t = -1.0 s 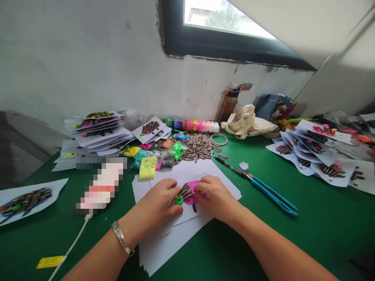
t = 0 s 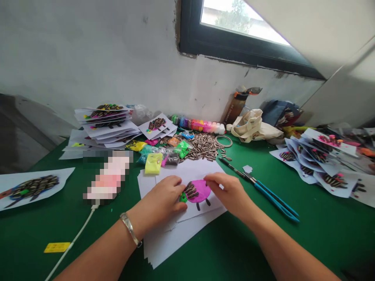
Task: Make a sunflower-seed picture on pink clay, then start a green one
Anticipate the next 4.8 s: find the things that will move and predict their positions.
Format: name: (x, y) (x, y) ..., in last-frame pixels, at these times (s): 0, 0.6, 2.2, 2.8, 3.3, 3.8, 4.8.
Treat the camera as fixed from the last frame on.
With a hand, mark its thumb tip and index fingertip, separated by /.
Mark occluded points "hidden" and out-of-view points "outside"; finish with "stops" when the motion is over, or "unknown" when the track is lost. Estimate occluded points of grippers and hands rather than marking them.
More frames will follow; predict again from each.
striped sunflower seed: (206, 184) (193, 196) hidden hidden hidden hidden hidden
striped sunflower seed: hidden hidden hidden hidden (207, 157) (211, 157) (198, 181)
right hand: (209, 180)/(202, 179) (199, 197)/(193, 200) (208, 187)/(203, 188) (212, 182)/(207, 180) (212, 159)/(208, 162) (213, 162)/(210, 163) (203, 180)/(196, 181)

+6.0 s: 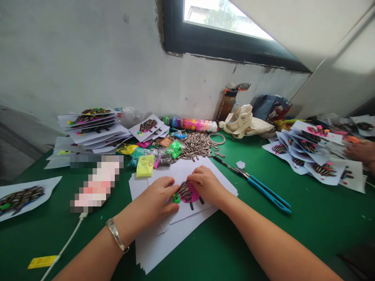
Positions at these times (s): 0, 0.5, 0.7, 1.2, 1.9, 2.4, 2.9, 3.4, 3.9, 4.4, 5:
striped sunflower seed: hidden hidden hidden hidden hidden hidden hidden hidden hidden (191, 157) (195, 179)
left hand: (176, 205)/(180, 195) (177, 204)/(180, 195) (177, 204)/(181, 195) (177, 204)/(181, 193) (178, 204)/(184, 186) (179, 205)/(184, 187) (180, 205)/(184, 186) (180, 205)/(184, 185) (176, 204)/(181, 184) (172, 188)/(173, 186) (173, 188)/(172, 192)
right hand: (191, 180)/(187, 184) (194, 179)/(191, 182) (194, 179)/(191, 183) (196, 177)/(192, 179) (194, 178)/(191, 183) (194, 180)/(190, 184) (192, 177)/(189, 183) (192, 178)/(189, 183) (202, 165)/(198, 167) (194, 158)/(192, 160) (199, 177)/(195, 177)

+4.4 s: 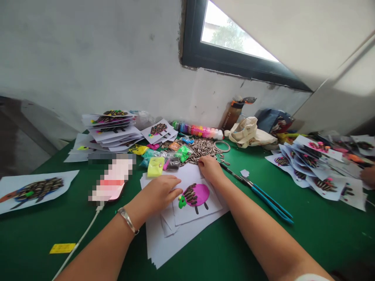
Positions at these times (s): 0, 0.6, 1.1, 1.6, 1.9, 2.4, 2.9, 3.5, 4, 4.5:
striped sunflower seed: (198, 162) (203, 182) (196, 186) (195, 186) (196, 184) (196, 185) (198, 184) (195, 186) stops
left hand: (182, 189)/(182, 187) (183, 189)/(181, 193) (183, 190)/(182, 194) (182, 190)/(182, 194) (181, 189)/(183, 192) (181, 190)/(183, 193) (182, 191)/(183, 193) (183, 189)/(186, 193) stops
right hand: (201, 162)/(198, 165) (207, 181)/(203, 180) (201, 186)/(196, 189) (201, 185)/(196, 186) (202, 184)/(195, 182) (202, 185)/(196, 186) (204, 185)/(200, 189) (202, 187)/(196, 190) (200, 186)/(194, 189) (199, 186)/(195, 189)

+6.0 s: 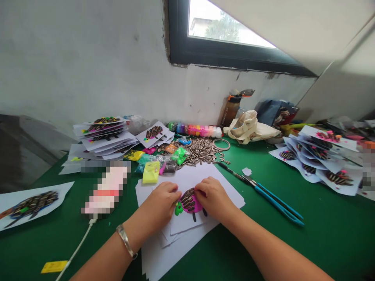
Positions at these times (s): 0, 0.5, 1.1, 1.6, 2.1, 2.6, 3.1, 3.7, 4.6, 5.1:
striped sunflower seed: hidden hidden (204, 168) (209, 164) (197, 192) (196, 193) (194, 193) (197, 192) (194, 194) hidden
right hand: (198, 191)/(195, 195) (211, 169)/(207, 170) (209, 169)/(206, 172) (213, 168)/(208, 170) (204, 193)/(198, 199) (201, 193)/(195, 198) (198, 192)/(196, 200) (202, 192)/(199, 198) (199, 195)/(200, 204) (205, 166)/(202, 170)

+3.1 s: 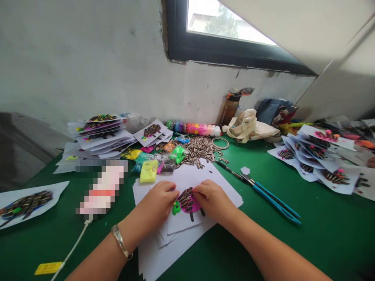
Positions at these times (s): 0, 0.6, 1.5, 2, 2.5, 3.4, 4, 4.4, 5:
striped sunflower seed: hidden hidden hidden (198, 163) (209, 171) (194, 195) stops
right hand: (196, 192)/(194, 200) (200, 191)/(197, 197) (197, 194)/(198, 203) (204, 165)/(201, 169) (212, 171)/(207, 171) (198, 195)/(193, 198) stops

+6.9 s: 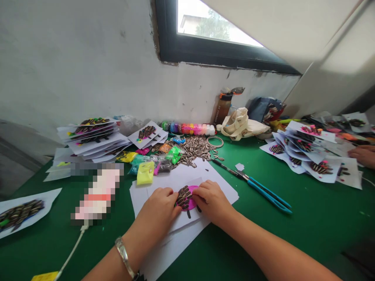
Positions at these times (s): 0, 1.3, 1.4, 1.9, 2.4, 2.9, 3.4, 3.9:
striped sunflower seed: hidden hidden hidden (195, 197) (190, 198) (189, 199) stops
left hand: (179, 205)/(179, 203) (180, 199)/(178, 202) (179, 199)/(178, 201) (191, 207)/(194, 202) (188, 201)/(189, 212) (182, 208)/(182, 188) (179, 215)/(180, 190) (179, 216)/(178, 191)
right hand: (194, 195)/(193, 200) (198, 165)/(197, 168) (203, 164)/(200, 166) (194, 199)/(198, 204) (192, 201)/(189, 202) (195, 198)/(188, 201) (192, 201)/(186, 204) (192, 200)/(186, 202)

